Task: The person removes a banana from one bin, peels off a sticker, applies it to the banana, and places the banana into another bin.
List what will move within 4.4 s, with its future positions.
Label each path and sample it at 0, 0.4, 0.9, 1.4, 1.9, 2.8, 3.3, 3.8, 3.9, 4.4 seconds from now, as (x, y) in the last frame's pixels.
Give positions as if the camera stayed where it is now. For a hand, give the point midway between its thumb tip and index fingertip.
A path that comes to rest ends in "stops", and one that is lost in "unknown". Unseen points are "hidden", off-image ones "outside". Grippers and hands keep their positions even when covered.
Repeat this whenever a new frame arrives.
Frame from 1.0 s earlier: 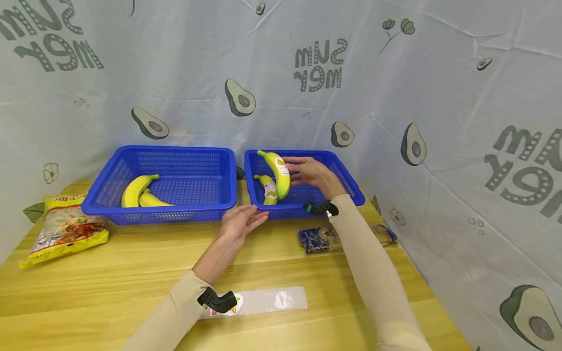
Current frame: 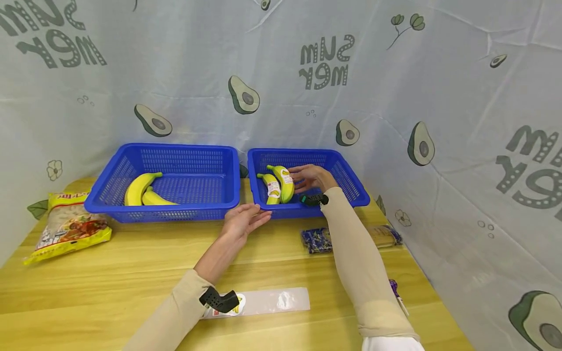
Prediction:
left hand: (270, 207) (270, 207) (270, 207) (269, 207) (269, 208) (221, 223) (176, 221) (130, 218) (122, 217) (100, 207)
right hand: (299, 173) (299, 177) (298, 181) (297, 182) (297, 176) (263, 170) (223, 183) (171, 193) (163, 195) (132, 190)

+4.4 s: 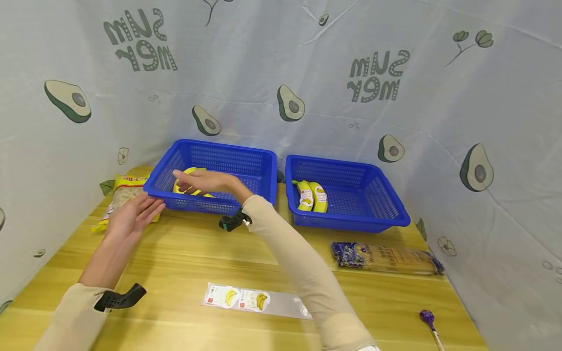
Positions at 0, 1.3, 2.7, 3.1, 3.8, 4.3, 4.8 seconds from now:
yellow banana: (198, 193) (230, 187) (228, 189) (230, 187) (229, 175) (231, 173) (232, 181)
right hand: (183, 181) (247, 173) (251, 188) (252, 184) (254, 173) (258, 171) (262, 180)

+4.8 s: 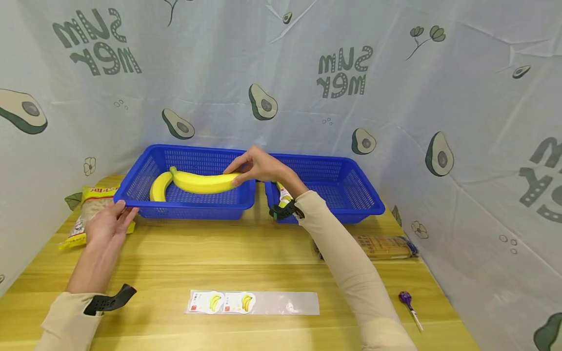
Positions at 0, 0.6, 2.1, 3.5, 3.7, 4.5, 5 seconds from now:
yellow banana: (205, 183) (219, 199) (247, 236) (252, 258) stops
left hand: (128, 198) (129, 199) (189, 220) (230, 243) (230, 245) (231, 248) (231, 275)
right hand: (237, 180) (254, 194) (283, 232) (284, 253) stops

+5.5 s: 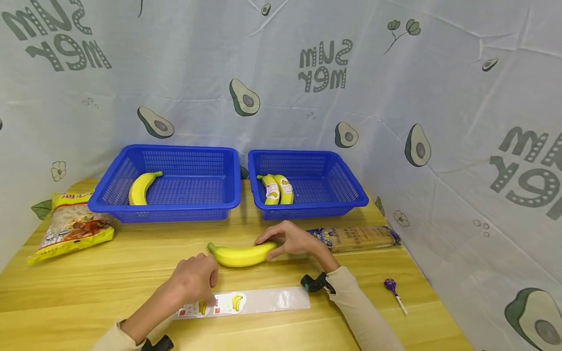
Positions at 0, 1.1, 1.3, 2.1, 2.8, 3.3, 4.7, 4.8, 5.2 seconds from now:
sticker backing strip: (242, 302) (244, 301) (245, 303) (258, 281) (258, 266) (261, 260) stops
white banana label sticker: (229, 303) (233, 303) (234, 305) (246, 285) (253, 268) (256, 260) stops
left hand: (223, 299) (228, 307) (235, 306) (247, 283) (254, 261) stops
right hand: (271, 253) (272, 254) (272, 253) (267, 251) (262, 265) (262, 260) stops

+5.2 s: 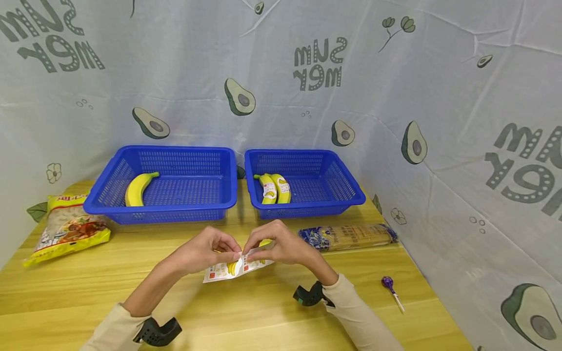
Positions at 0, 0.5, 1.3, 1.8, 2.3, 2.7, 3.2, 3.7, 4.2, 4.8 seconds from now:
sticker backing strip: (259, 260) (260, 259) (252, 259) (254, 264) (256, 275) (258, 285) (256, 292) stops
white banana label sticker: (255, 260) (252, 261) (259, 259) (260, 263) (274, 266) (283, 268) (273, 263) (259, 258) (250, 250) (247, 251)
left hand: (250, 260) (248, 260) (248, 261) (247, 267) (245, 278) (237, 289) (235, 290) (254, 257) (248, 250) (245, 250)
right hand: (255, 260) (264, 257) (271, 255) (275, 256) (287, 260) (295, 263) (285, 260) (271, 251) (266, 244) (265, 245)

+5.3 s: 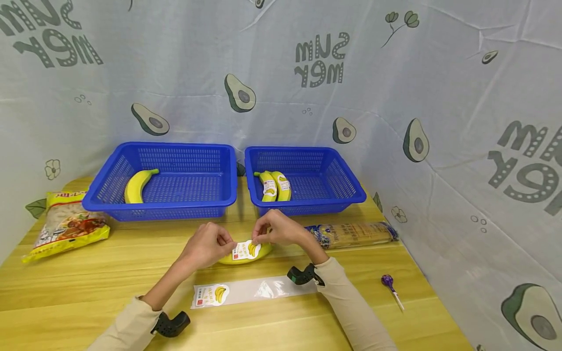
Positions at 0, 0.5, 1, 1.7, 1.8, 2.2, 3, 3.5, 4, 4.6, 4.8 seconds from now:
left hand: (243, 251) (242, 252) (241, 252) (251, 253) (253, 254) (254, 257) (247, 257) (242, 260) (245, 263) stops
right hand: (263, 244) (263, 245) (263, 245) (260, 250) (260, 251) (258, 255) (264, 251) (264, 252) (259, 252) stops

